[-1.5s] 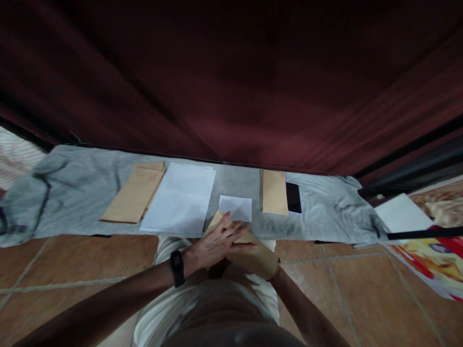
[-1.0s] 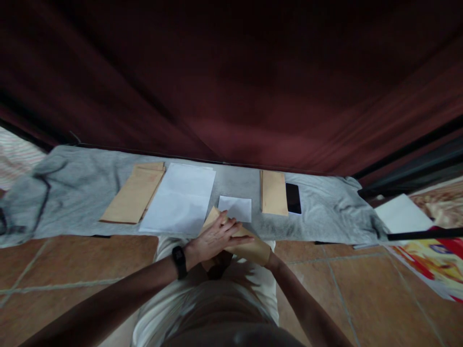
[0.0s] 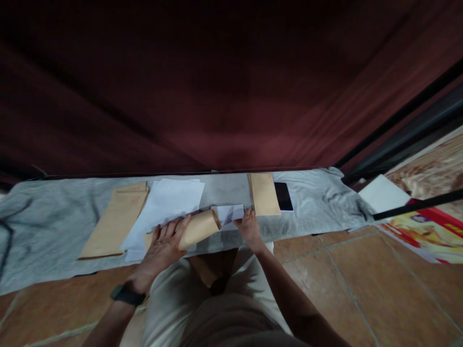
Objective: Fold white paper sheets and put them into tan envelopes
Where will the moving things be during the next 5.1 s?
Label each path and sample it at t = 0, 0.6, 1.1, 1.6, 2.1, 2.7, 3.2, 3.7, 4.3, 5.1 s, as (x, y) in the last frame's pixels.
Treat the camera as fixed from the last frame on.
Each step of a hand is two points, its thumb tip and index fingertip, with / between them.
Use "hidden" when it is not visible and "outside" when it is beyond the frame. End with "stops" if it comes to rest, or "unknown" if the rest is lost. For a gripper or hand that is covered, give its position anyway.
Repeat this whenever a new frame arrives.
tan envelope: (185, 231) (185, 229) (186, 228) (187, 228) (197, 227) (206, 227) (207, 225) (212, 220) (209, 220) (217, 214)
folded white paper: (230, 216) (234, 215) (235, 214) (233, 219) (229, 221) (234, 218) (236, 219) (240, 215) hidden hidden
left hand: (180, 248)/(188, 217) (182, 245)/(187, 214) (186, 242)/(189, 213) (187, 242)/(192, 213) (196, 240)/(202, 213) (206, 239)/(211, 212) (207, 241)/(212, 213) (204, 238)/(210, 238) (214, 229)/(212, 224) (221, 225)/(218, 222)
right hand: (236, 222)/(246, 211) (247, 217)/(246, 215) (249, 215)/(249, 219) (245, 218)/(245, 222) (236, 219)/(239, 228) (231, 224)/(231, 230) (231, 223)/(234, 230) (234, 220)/(238, 230) unknown

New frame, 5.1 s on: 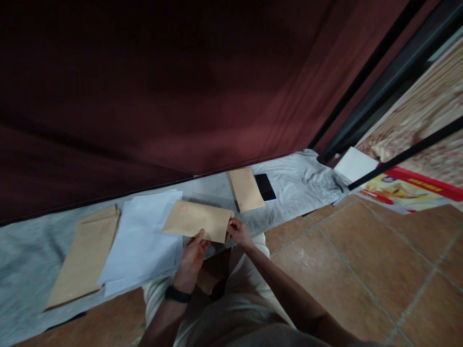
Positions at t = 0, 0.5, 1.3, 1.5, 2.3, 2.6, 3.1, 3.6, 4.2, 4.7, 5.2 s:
tan envelope: (199, 222) (200, 220) (206, 213) (208, 211) stops
left hand: (205, 231)/(202, 229) (205, 229)/(202, 226) (205, 220)/(201, 218) (207, 218)/(201, 212) (216, 232)/(212, 220) (216, 234)/(217, 224) (213, 237)/(217, 226) (214, 228)/(217, 222) (215, 226)/(220, 214) (226, 244)/(222, 228) (219, 237)/(218, 222)
right hand: (227, 226)/(227, 230) (226, 226)/(227, 229) (230, 218)/(231, 221) (227, 219)/(230, 225) unknown

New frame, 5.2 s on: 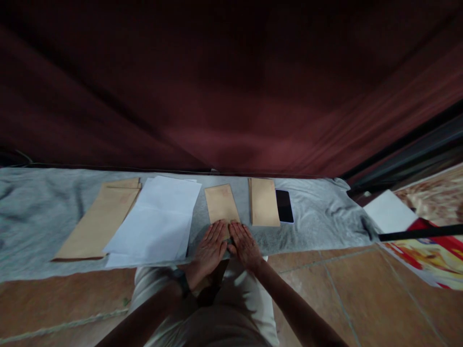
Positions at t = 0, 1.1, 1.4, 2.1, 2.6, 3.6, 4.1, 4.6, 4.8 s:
left hand: (225, 243)/(228, 226) (231, 206)/(232, 194) (231, 216)/(234, 204) (234, 260)/(231, 235) (233, 264)/(229, 237) (224, 266)/(221, 239) (227, 255)/(223, 237) (225, 238)/(222, 222) (223, 238)/(222, 222)
right hand: (228, 246)/(229, 227) (228, 244)/(229, 227) (229, 243)/(230, 227) (233, 242)/(230, 227) (222, 249)/(221, 231) (222, 236)/(218, 222) (223, 227)/(222, 213) (225, 223)/(222, 212) (224, 220)/(223, 207)

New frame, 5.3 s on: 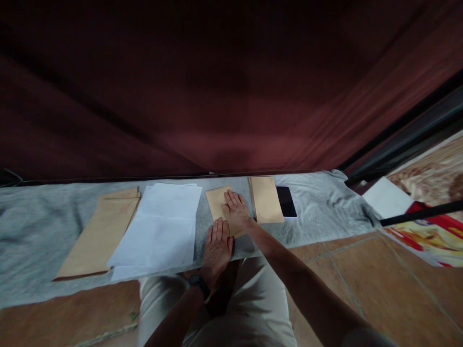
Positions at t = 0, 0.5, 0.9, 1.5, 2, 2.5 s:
left hand: (230, 239)/(227, 223) (230, 239)/(226, 224) (229, 239)/(227, 223) (225, 240)/(226, 223) (221, 242)/(218, 225) unknown
right hand: (224, 206)/(225, 194) (215, 208)/(214, 197) (222, 215)/(218, 205) (231, 247)/(228, 231) (241, 247)/(240, 230) (236, 245)/(240, 227)

